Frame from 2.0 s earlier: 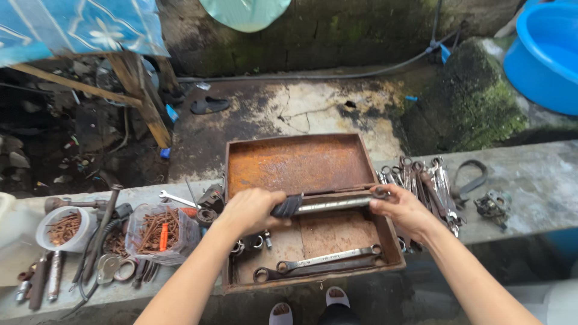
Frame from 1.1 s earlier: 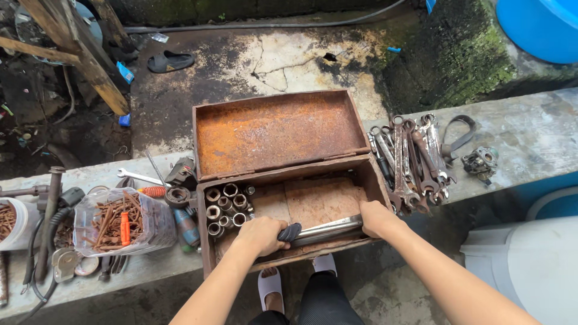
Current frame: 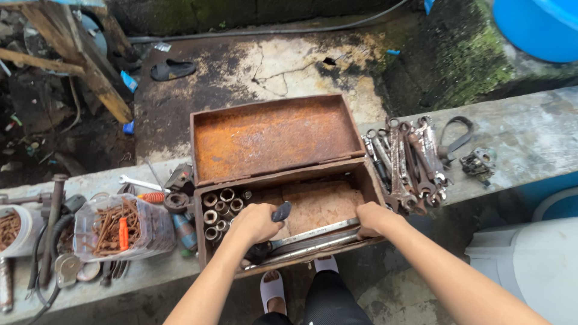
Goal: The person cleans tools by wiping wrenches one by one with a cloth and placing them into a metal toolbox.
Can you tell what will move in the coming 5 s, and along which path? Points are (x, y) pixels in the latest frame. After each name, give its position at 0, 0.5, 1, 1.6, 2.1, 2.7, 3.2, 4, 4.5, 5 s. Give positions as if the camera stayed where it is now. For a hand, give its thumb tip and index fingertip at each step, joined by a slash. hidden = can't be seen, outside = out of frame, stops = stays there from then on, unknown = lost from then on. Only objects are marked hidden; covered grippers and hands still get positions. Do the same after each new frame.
dark cloth rag: (280, 214) (336, 201) (369, 176) (370, 173) (371, 174) (392, 135) (398, 111) (332, 121) (348, 111) (331, 111)
large rusty open-end wrench: (377, 176) (377, 176) (377, 176) (370, 174) (400, 169) (428, 117) (442, 91) (422, 93) (438, 79) (431, 82)
left hand: (282, 226)/(277, 217) (356, 184)/(347, 187) (378, 152)/(375, 156) (373, 147)/(369, 155) (363, 145)/(368, 155) (387, 118)/(387, 112) (391, 90)/(384, 98) (333, 107)/(325, 100) (345, 89)/(331, 92) (330, 92)/(321, 90)
right hand: (363, 238)/(366, 222) (371, 205)/(372, 202) (378, 189)/(375, 186) (361, 193)/(368, 188) (383, 176)/(383, 176) (394, 148)/(386, 140) (405, 131)/(394, 141) (426, 56)/(401, 64) (449, 61)/(430, 67) (453, 67)/(432, 72)

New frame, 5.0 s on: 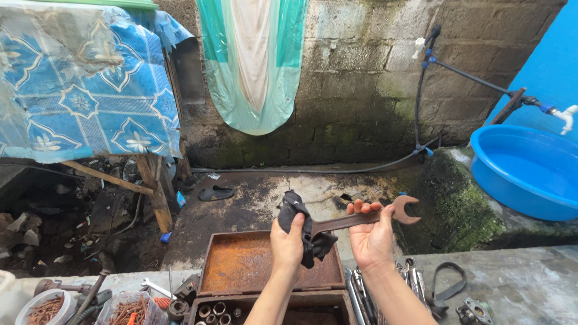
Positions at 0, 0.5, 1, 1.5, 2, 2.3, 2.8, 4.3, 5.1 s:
dark cloth rag: (303, 228) (303, 233) (332, 237) (330, 205) (326, 210) (319, 216) (316, 220) (338, 242) (290, 318)
large rusty open-end wrench: (352, 220) (347, 218) (342, 217) (340, 235) (338, 246) (336, 243) (344, 254) (347, 251) (283, 312)
left hand: (302, 215)/(298, 212) (302, 221)/(302, 217) (337, 230)/(335, 223) (320, 187)/(327, 191) (325, 205)/(319, 202) (319, 199)/(320, 199) (319, 202)/(318, 202) (339, 248)/(332, 233) (284, 324)/(287, 312)
right hand: (395, 206)/(378, 209) (385, 198)/(367, 201) (355, 198)/(336, 195) (341, 218)/(331, 215) (331, 236)/(328, 225) (340, 242)/(335, 224) (333, 250)/(331, 227) (357, 239)/(348, 239) (352, 323)/(353, 302)

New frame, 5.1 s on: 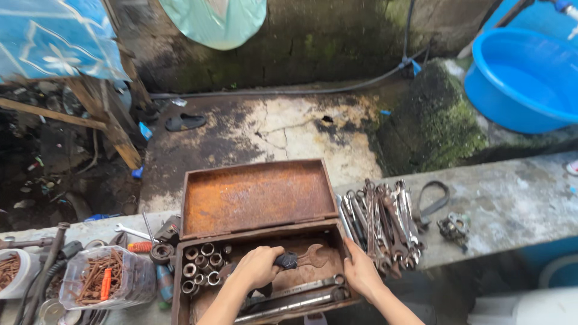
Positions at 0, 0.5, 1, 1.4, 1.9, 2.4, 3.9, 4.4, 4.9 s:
dark cloth rag: (285, 262) (305, 259) (303, 246) (290, 276) (318, 265) (301, 263) (331, 239) (330, 241) (318, 231)
large rusty open-end wrench: (280, 264) (294, 260) (296, 256) (301, 261) (297, 266) (308, 271) stops
left hand: (280, 269)/(282, 257) (301, 264)/(302, 253) (297, 253)/(299, 242) (294, 270)/(293, 263) (312, 270)/(309, 262) (314, 256)/(307, 249) (335, 216)/(334, 223) (330, 218)/(331, 225) (299, 213)/(314, 216)
right hand: (347, 258)/(347, 238) (353, 252)/(347, 230) (353, 254)/(347, 230) (357, 255)/(347, 232) (356, 254)/(346, 233) (372, 247)/(363, 235) (346, 234)/(345, 221) (348, 233)/(352, 224) (347, 240)/(353, 232)

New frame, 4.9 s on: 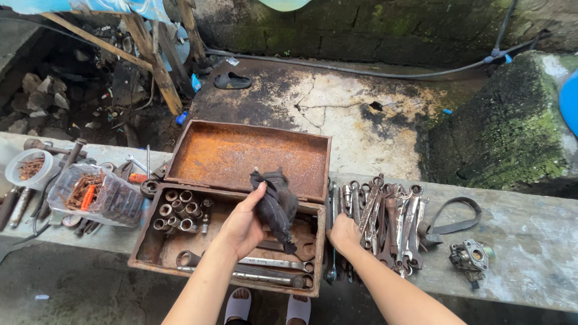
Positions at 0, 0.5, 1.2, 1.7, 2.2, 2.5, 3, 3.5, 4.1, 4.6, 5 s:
dark cloth rag: (276, 208) (265, 203) (241, 151) (236, 143) (242, 139) (271, 153) (268, 104) (244, 95) (243, 93) (272, 94) (263, 121)
shiny silver combination wrench: (333, 230) (353, 216) (285, 117) (293, 97) (294, 99) (300, 99) (253, 101) (268, 142) (285, 130) (307, 137) (306, 166)
left hand: (260, 185)/(279, 193) (237, 178)/(267, 183) (237, 128)/(239, 130) (228, 154)/(242, 115) (239, 144)/(256, 113) (276, 146)/(281, 126) (257, 85)/(262, 75) (235, 75)/(237, 71) (229, 69)/(237, 60) (268, 78)/(262, 74) (238, 86)/(245, 89)
right hand: (330, 231)/(340, 226) (351, 212)/(351, 214) (264, 127)/(270, 123) (275, 111)/(281, 107) (282, 113)/(286, 108) (292, 126)/(289, 114) (307, 153)/(304, 150) (283, 173)/(275, 179) (320, 169)/(316, 183) (332, 165)/(345, 173) (329, 189)/(339, 196)

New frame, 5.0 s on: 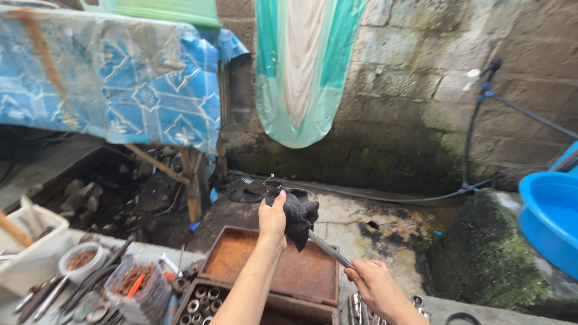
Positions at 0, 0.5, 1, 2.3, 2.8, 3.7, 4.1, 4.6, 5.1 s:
dark cloth rag: (296, 215) (267, 228) (280, 304) outside (275, 321) (307, 304) (333, 299) (341, 301) (334, 304)
shiny silver combination wrench: (330, 250) (312, 272) (301, 311) outside outside outside stops
left hand: (282, 190)/(285, 192) (267, 230)/(259, 217) (273, 317)/(284, 296) outside (265, 320)/(274, 318) (304, 310)/(310, 300) (340, 278)/(342, 281) (346, 279)/(347, 283) (336, 282)/(339, 287)
right hand: (347, 271)/(354, 279) (341, 294)/(353, 300) (306, 318)/outside (312, 311)/(308, 309) (309, 317)/(306, 318) outside outside (361, 319)/outside outside

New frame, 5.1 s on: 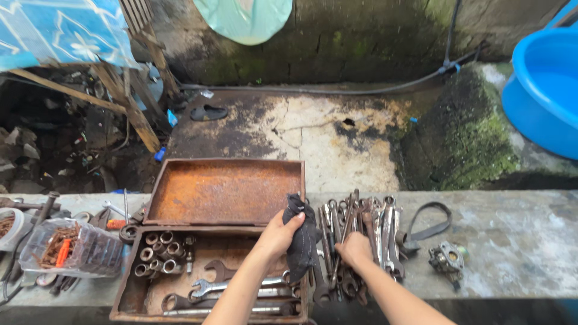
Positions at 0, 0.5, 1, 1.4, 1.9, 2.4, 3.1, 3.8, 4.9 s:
dark cloth rag: (300, 237) (302, 218) (297, 179) (275, 156) (270, 166) (291, 164) (270, 160) (302, 153) (255, 142)
tarnished combination wrench: (345, 237) (343, 203) (346, 127) (353, 125) (348, 131) (347, 115) (355, 129) (273, 116) (275, 169)
left hand: (301, 214)/(305, 216) (300, 194)/(306, 197) (297, 149)/(294, 153) (268, 140)/(276, 132) (260, 167)/(274, 148) (285, 170)/(295, 155) (267, 153)/(279, 134) (290, 148)/(296, 132) (247, 115)/(248, 115)
right hand: (337, 246)/(346, 248) (337, 206)/(343, 214) (323, 147)/(322, 152) (341, 122)/(333, 129) (319, 136)/(313, 139) (314, 130)/(313, 133) (338, 128)/(336, 141) (311, 179)/(314, 184) (287, 218)/(300, 212)

